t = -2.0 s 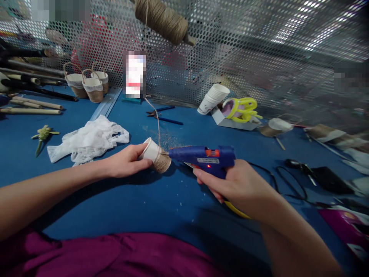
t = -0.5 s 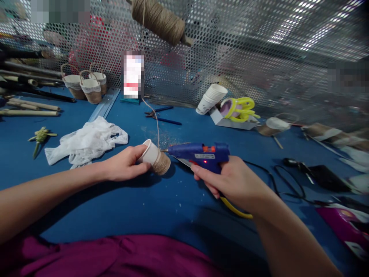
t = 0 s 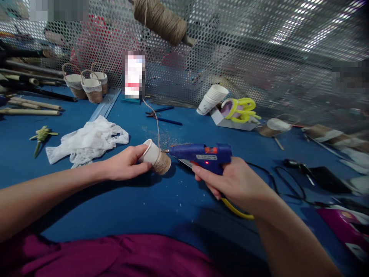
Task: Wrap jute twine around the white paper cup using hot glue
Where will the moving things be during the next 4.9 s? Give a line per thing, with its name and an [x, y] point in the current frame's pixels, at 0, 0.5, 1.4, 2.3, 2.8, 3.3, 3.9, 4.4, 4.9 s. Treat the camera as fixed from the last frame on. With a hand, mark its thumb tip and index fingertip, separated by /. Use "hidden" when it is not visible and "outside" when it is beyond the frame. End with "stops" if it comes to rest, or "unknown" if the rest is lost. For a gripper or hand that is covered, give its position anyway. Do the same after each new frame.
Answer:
blue hot glue gun: [205, 155] [205, 159] [204, 161] [197, 149] [190, 133] [195, 133] stops
jute twine strand: [157, 120] [157, 120] [157, 120] [157, 120] [157, 120] [159, 120] [176, 115] [172, 115] [169, 117]
left hand: [151, 165]/[155, 162] [151, 165]/[159, 160] [152, 163]/[161, 157] [152, 166]/[157, 162] [151, 164]/[154, 161] [153, 167]/[154, 165] [156, 165]/[158, 162] [155, 168]/[157, 166] [155, 169]/[158, 167]
right hand: [191, 167]/[201, 182] [190, 171]/[200, 184] [189, 172]/[201, 184] [186, 160]/[194, 171] [189, 134]/[194, 143] [157, 135]/[155, 140] [168, 136]/[171, 140] [165, 138]/[169, 144] [163, 140]/[166, 147]

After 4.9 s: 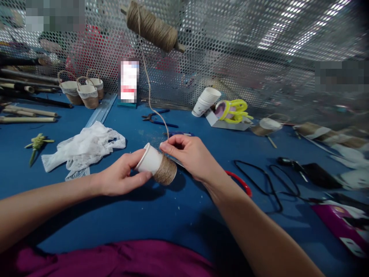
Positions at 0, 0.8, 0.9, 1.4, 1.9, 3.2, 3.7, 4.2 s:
white paper cup partly wrapped in twine: [157, 164] [152, 153] [154, 152] [150, 153] [153, 158] stops
blue hot glue gun: [187, 135] [187, 135] [187, 135] [187, 135] [182, 137] [196, 163] stops
jute twine strand: [164, 122] [149, 124] stops
left hand: [151, 173]/[155, 171] [150, 159]/[155, 152] [149, 157]/[156, 155] [149, 155]/[154, 152] [151, 165]/[155, 164] stops
right hand: [159, 144]/[162, 150] [161, 150]/[158, 146] [161, 155]/[157, 144] [174, 142]/[174, 138] [186, 146]/[189, 144] [184, 172]/[211, 196] [185, 172]/[183, 169] [185, 171]/[193, 181]

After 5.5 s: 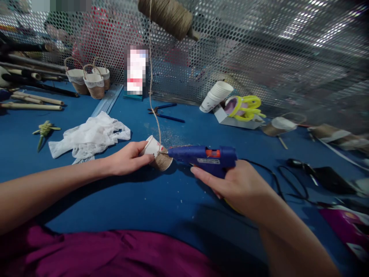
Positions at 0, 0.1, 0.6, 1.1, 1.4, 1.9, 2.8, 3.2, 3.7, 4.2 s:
blue hot glue gun: [206, 158] [208, 156] [208, 157] [208, 153] [206, 150] [207, 150] [209, 153] [208, 151] [208, 157] [209, 153]
right hand: [192, 166]/[207, 181] [192, 166]/[211, 184] [191, 165]/[217, 189] [192, 164]/[211, 183] [191, 161]/[203, 177] [191, 161]/[207, 178] [193, 169]/[214, 186] [192, 163]/[215, 182] [191, 172]/[212, 187] [193, 165]/[209, 180]

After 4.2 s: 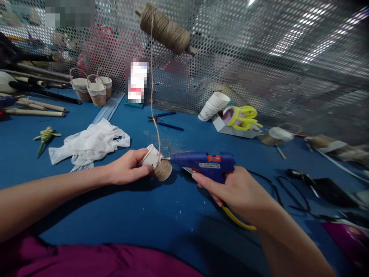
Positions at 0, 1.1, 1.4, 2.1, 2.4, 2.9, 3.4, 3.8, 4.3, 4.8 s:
white paper cup partly wrapped in twine: [157, 163] [157, 164] [157, 163] [157, 163] [157, 162] [161, 167] [161, 170] stops
blue hot glue gun: [207, 163] [203, 159] [206, 162] [205, 139] [192, 140] hidden hidden hidden [194, 147] [194, 147]
jute twine strand: [155, 121] [155, 121] [155, 121] [155, 121] [155, 121] [163, 119] [176, 124] [173, 125] [169, 124] [167, 124]
left hand: [153, 168]/[159, 165] [152, 169]/[158, 166] [153, 168]/[161, 163] [153, 157]/[157, 164] [154, 157]/[157, 164] [156, 162]/[154, 172] [156, 161]/[163, 168] [155, 164]/[161, 173] [153, 168]/[157, 179] [152, 172]/[155, 182]
right hand: [191, 175]/[208, 191] [190, 169]/[207, 189] [192, 176]/[214, 197] [196, 144]/[201, 150] [191, 143]/[200, 151] [160, 144]/[158, 147] [170, 150]/[171, 149] [169, 149]/[169, 152] [166, 149]/[167, 154] [166, 149]/[167, 155]

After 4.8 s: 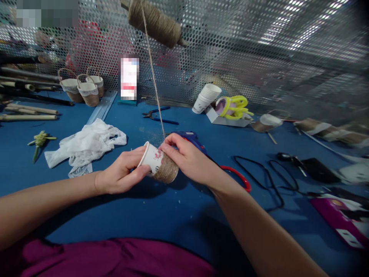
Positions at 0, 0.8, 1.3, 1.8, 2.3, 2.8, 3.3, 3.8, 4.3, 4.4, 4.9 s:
white paper cup partly wrapped in twine: [160, 163] [157, 162] [156, 162] [154, 160] [156, 160] [153, 160] [152, 161] [154, 160] [158, 167] [164, 183] [153, 157]
blue hot glue gun: [190, 138] [190, 138] [190, 138] [190, 138] [190, 138] [190, 138] [190, 138] [188, 138] [199, 129] [202, 131] [203, 145]
jute twine strand: [161, 119] [161, 121] [160, 121] [158, 121] [159, 121] [157, 122] [154, 122] [152, 120] [154, 122] [158, 124] [139, 125]
left hand: [149, 166]/[153, 176] [155, 168]/[154, 169] [156, 172]/[156, 169] [154, 159]/[154, 160] [154, 164]/[157, 164] [155, 161]/[156, 160] [153, 167]/[154, 162] [155, 169]/[157, 166] [155, 179]/[159, 182] [158, 199]/[169, 207] [154, 164]/[155, 160]
right hand: [161, 144]/[163, 150] [161, 143]/[163, 150] [160, 142]/[164, 148] [158, 145]/[160, 150] [158, 144]/[160, 148] [157, 146]/[159, 150] [156, 147]/[156, 151] [194, 143]/[194, 143] [193, 142]/[195, 137] [194, 145]/[197, 142] [188, 155]/[190, 163]

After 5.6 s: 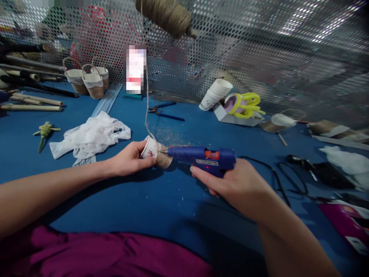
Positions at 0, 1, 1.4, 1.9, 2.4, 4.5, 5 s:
right hand: [188, 168]/[208, 182] [192, 167]/[209, 181] [192, 166]/[210, 181] [198, 170]/[203, 183] [213, 171]/[194, 177] [193, 165]/[211, 182] [202, 173]/[192, 183]

